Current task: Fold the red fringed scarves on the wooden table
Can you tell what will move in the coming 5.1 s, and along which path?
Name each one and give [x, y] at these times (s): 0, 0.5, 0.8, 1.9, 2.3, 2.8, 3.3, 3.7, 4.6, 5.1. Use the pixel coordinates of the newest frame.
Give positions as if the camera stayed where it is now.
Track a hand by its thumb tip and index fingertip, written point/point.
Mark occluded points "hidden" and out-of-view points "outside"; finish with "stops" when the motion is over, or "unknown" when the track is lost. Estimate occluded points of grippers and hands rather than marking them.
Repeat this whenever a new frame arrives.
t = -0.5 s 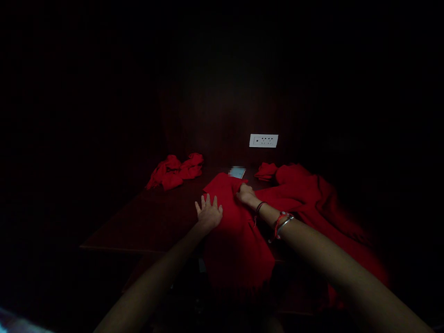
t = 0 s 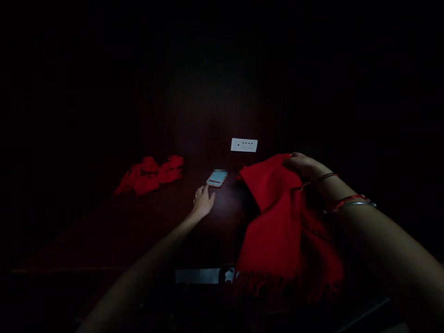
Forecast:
red fringed scarf: [249, 223] [286, 215] [267, 188] [229, 212] [230, 213] [226, 217] [230, 213] [230, 220] [222, 221] [226, 217]
left hand: [214, 192]/[208, 185] [264, 204]/[263, 201] [210, 159]/[211, 154] [154, 212]/[158, 197] [189, 206]/[189, 208] [199, 206]/[201, 203] [211, 224]/[210, 224] [201, 218]/[199, 204] [200, 221]/[200, 203] [223, 210]/[221, 197]

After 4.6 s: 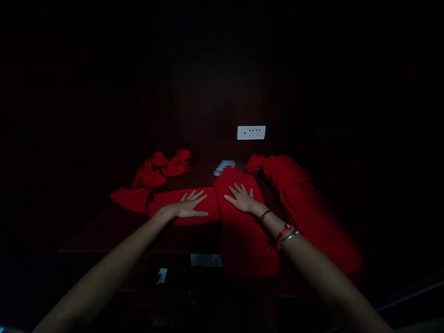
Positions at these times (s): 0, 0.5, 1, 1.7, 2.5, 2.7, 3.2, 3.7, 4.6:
red fringed scarf: [230, 211] [235, 207] [230, 208] [241, 211] [231, 213] [236, 213] [240, 211] [239, 215] [241, 208]
left hand: [208, 211]/[208, 194] [231, 201]/[228, 188] [219, 193]/[220, 183] [227, 221]/[232, 210] [208, 190]/[211, 197] [228, 199]/[225, 190] [234, 198]/[234, 189] [241, 198]/[244, 191] [228, 209]/[225, 195]
right hand: [226, 195]/[231, 186] [243, 194]/[250, 186] [234, 207]/[227, 201] [250, 192]/[244, 191] [240, 211]/[229, 204] [262, 201]/[260, 194] [262, 198]/[262, 184] [250, 211]/[254, 197] [263, 187]/[262, 179]

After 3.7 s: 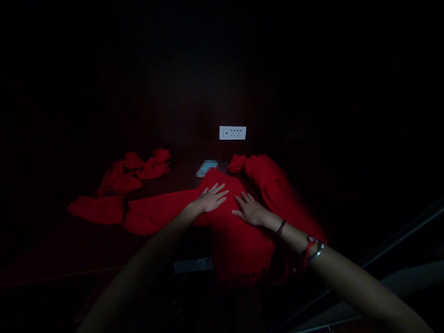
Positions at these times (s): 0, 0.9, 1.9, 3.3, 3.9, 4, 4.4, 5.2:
left hand: [225, 198]/[227, 190] [213, 209]/[209, 195] [209, 208]/[197, 194] [191, 205]/[190, 195] [201, 200]/[201, 193] [210, 202]/[208, 192] [212, 207]/[207, 192] [213, 209]/[216, 196]
right hand: [234, 209]/[237, 195] [245, 186]/[244, 178] [215, 186]/[214, 184] [204, 218]/[200, 206] [226, 201]/[229, 191] [240, 199]/[244, 190] [252, 194]/[251, 183] [247, 190]/[248, 182]

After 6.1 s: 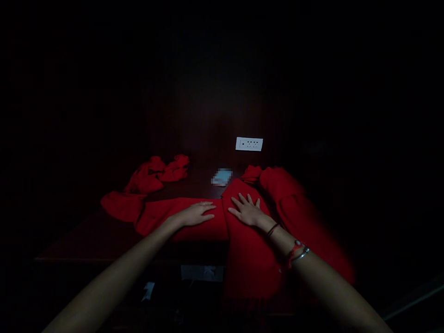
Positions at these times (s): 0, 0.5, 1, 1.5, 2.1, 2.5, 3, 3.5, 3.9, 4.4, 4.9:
red fringed scarf: [232, 222] [236, 214] [239, 215] [231, 221] stops
left hand: [215, 214]/[218, 205] [225, 213]/[231, 207] [226, 224]/[237, 215] [220, 228]/[230, 216] [225, 202]/[224, 195] [229, 202]/[226, 194] [228, 204]/[224, 196] [224, 203]/[222, 194] [208, 210]/[208, 201] [212, 212]/[214, 202] [218, 211]/[219, 198]
right hand: [230, 207]/[233, 197] [229, 190]/[223, 190] [225, 185]/[223, 185] [230, 197]/[230, 189] [229, 206]/[230, 197] [226, 187]/[226, 181] [227, 185]/[230, 179] [234, 201]/[237, 190] [231, 210]/[234, 200] [233, 210]/[233, 199] [229, 219]/[232, 206]

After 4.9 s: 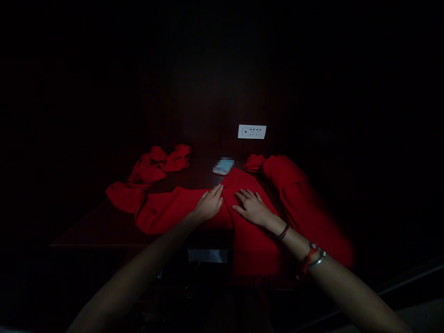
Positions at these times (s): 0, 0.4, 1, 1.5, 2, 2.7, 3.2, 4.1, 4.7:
red fringed scarf: [232, 213] [232, 213] [232, 213] [232, 213] [225, 209] [238, 211] [242, 206] [220, 216] [203, 206]
left hand: [222, 199]/[222, 187] [215, 203]/[215, 194] [223, 206]/[230, 200] [190, 193]/[193, 182] [126, 164]/[128, 151] [217, 173]/[223, 157] [228, 176]/[236, 175] [210, 198]/[209, 195] [187, 187]/[189, 182]

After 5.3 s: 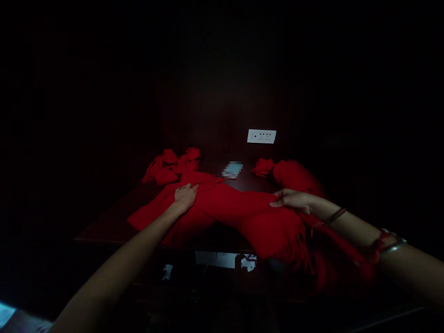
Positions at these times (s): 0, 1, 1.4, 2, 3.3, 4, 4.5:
red fringed scarf: [221, 205] [231, 200] [224, 197] [223, 202] [223, 202] [218, 200] [218, 201]
left hand: [197, 190]/[198, 186] [214, 189]/[211, 184] [258, 202]/[254, 189] [247, 197]/[245, 188] [231, 187]/[230, 175] [201, 183]/[201, 181] [202, 186]/[204, 182]
right hand: [270, 208]/[269, 206] [290, 181]/[280, 172] [301, 181]/[296, 175] [280, 226]/[270, 211] [279, 216]/[265, 206] [243, 192]/[242, 184] [240, 188]/[240, 179]

